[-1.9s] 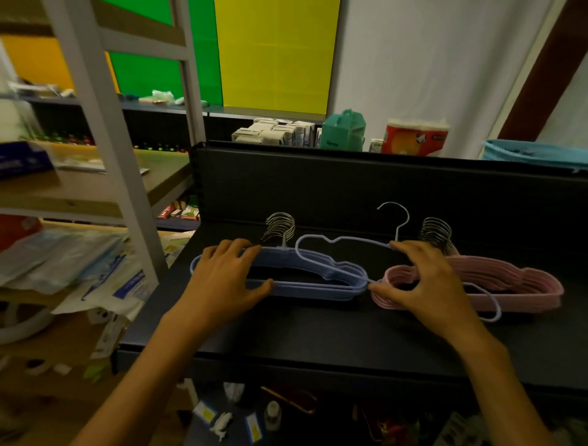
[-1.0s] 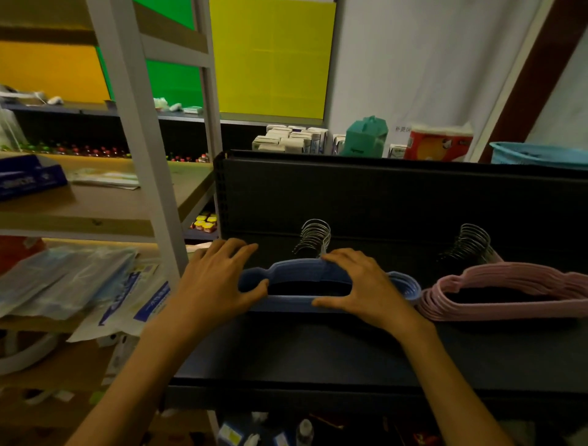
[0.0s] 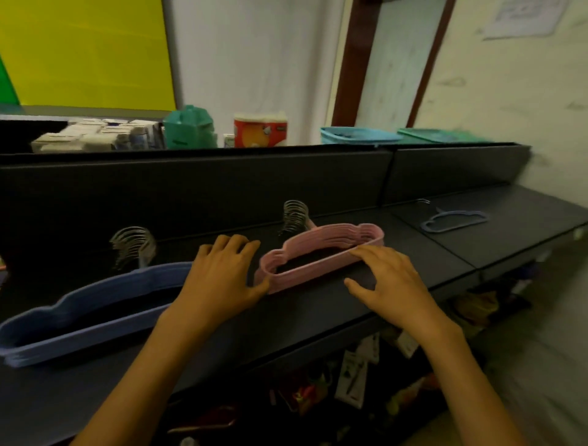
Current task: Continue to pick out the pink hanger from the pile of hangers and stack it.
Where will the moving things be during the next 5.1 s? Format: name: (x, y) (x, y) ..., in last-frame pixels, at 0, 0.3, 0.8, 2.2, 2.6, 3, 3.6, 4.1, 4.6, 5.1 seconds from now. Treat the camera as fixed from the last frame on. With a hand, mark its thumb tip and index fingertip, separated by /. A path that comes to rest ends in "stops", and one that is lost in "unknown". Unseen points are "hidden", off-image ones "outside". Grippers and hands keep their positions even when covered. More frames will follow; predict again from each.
blue hanger: (456, 220) (456, 220) (456, 220) (467, 210) (491, 200) (497, 199) (502, 196) (507, 195) (493, 207) (449, 246)
blue hanger: (456, 222) (456, 222) (456, 222) (456, 222) (456, 222) (452, 222) (453, 219) (468, 222) (468, 258) (426, 385)
left hand: (277, 275)/(264, 231) (393, 272)/(377, 236) (476, 260)/(458, 230) (450, 211)/(429, 193) (471, 220)/(444, 203) (472, 222)/(445, 207) (474, 221)/(447, 203) (488, 227)/(462, 202) (497, 256)/(454, 240) (467, 367)/(406, 354)
right hand: (344, 280)/(349, 246) (453, 287)/(453, 258) (529, 278)/(528, 254) (469, 220)/(449, 200) (487, 211)/(472, 191) (493, 209)/(480, 190) (496, 206)/(486, 186) (502, 208)/(491, 184) (491, 223)/(476, 194) (451, 269)/(427, 228)

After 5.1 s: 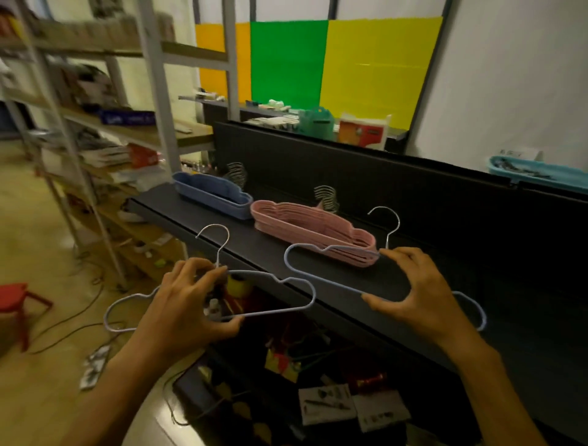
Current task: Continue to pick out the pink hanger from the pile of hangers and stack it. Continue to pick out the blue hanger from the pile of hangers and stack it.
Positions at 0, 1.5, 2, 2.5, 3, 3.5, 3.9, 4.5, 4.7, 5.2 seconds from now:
blue hanger: (383, 278) (210, 183) (206, 183) hidden hidden hidden hidden hidden hidden hidden
blue hanger: (213, 297) (142, 162) (152, 164) (178, 168) (207, 180) hidden hidden hidden hidden hidden
left hand: (241, 323)/(225, 274) (143, 172)/(156, 152) (149, 173)/(169, 156) (177, 178)/(199, 161) (212, 192)/(226, 169) (207, 192)/(221, 164) (194, 191)/(210, 168) (192, 193)/(211, 169) (192, 193)/(212, 169) (187, 194)/(202, 163)
right hand: (362, 299)/(379, 247) (197, 187)/(217, 168) (194, 187)/(217, 171) (229, 189)/(248, 175) (247, 194)/(263, 178) (241, 193)/(258, 177) (220, 202)/(241, 178) (225, 209)/(243, 183) (227, 210)/(245, 182) (225, 209)/(248, 179)

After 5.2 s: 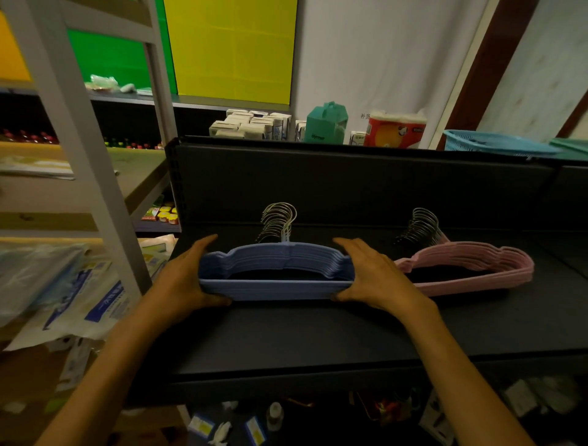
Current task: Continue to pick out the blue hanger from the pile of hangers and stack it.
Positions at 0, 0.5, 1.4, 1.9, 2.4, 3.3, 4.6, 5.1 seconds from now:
stack of blue hangers: (283, 271) (274, 280) (274, 281) (273, 280) (273, 280) (266, 279) (474, 285) outside
left hand: (228, 301)/(216, 232) (211, 309)/(198, 234) (216, 300)/(205, 259) (209, 291)/(207, 257) (213, 314)/(203, 259) (206, 302)/(195, 251) (429, 287)/(413, 245) outside
right hand: (333, 296)/(334, 235) (325, 306)/(323, 246) (331, 297)/(345, 260) (332, 308)/(348, 261) (333, 314)/(343, 265) (327, 299)/(339, 259) outside outside

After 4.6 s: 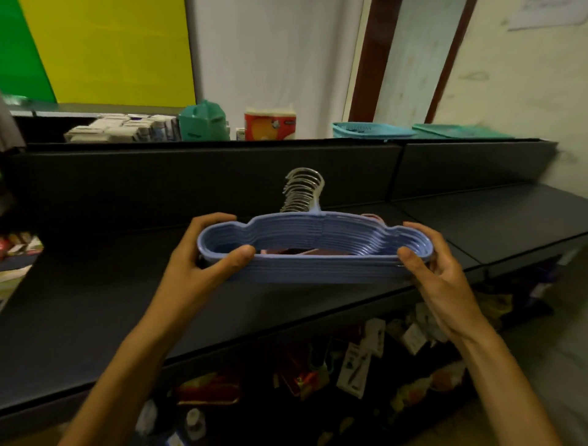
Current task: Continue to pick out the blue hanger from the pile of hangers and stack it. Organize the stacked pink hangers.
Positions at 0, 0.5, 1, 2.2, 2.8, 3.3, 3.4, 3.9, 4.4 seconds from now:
stack of blue hangers: (315, 247) (502, 262) (558, 241) (475, 210) stops
left hand: (246, 252)/(235, 219) (508, 256)/(474, 231) (561, 225)/(536, 210) (505, 201)/(487, 193) (503, 210)/(484, 193) (503, 212)/(481, 192) (507, 208)/(489, 187) (499, 221)/(478, 197) (443, 277)/(412, 246)
right hand: (400, 248)/(402, 223) outside outside (536, 195)/(525, 186) (538, 201)/(526, 189) (540, 195)/(531, 182) (542, 189)/(533, 177) (518, 205)/(505, 186) (473, 237)/(457, 210)

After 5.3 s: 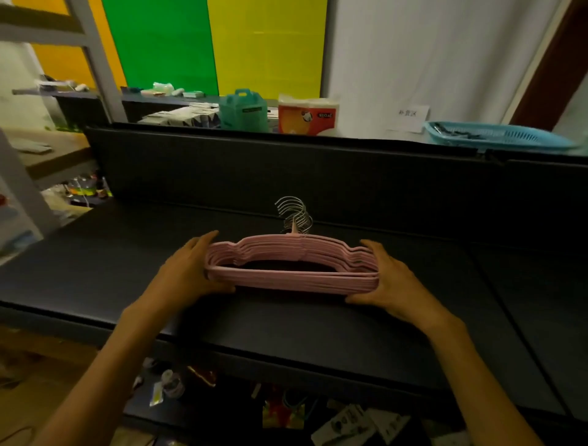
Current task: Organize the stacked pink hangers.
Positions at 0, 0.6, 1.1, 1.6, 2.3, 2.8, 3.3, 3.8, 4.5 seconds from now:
stack of pink hangers: (293, 264) (292, 259) (289, 259) (287, 260) (283, 257) (287, 253) (397, 283) outside outside
left hand: (233, 291)/(216, 229) (231, 278)/(237, 237) (229, 281)/(235, 225) (229, 283)/(227, 225) (230, 260)/(224, 224) (227, 256)/(226, 222) (323, 281)/(323, 230) outside outside
right hand: (345, 301)/(358, 238) (344, 295)/(360, 241) (343, 294)/(361, 239) (345, 297)/(362, 238) (332, 288)/(365, 239) (346, 274)/(361, 243) (495, 333)/(528, 291) outside unknown

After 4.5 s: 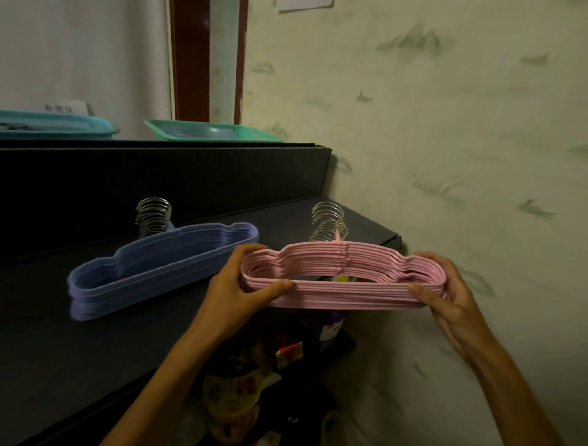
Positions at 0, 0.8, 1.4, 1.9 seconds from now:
stack of pink hangers: (343, 276) (334, 210) (321, 214) (323, 214)
left hand: (291, 286)/(271, 249) (313, 216)/(293, 200) (305, 220)/(284, 207) (308, 225)/(288, 209)
right hand: (414, 290)/(414, 255) (369, 207)/(362, 196) (346, 212)/(341, 201) (348, 213)/(341, 199)

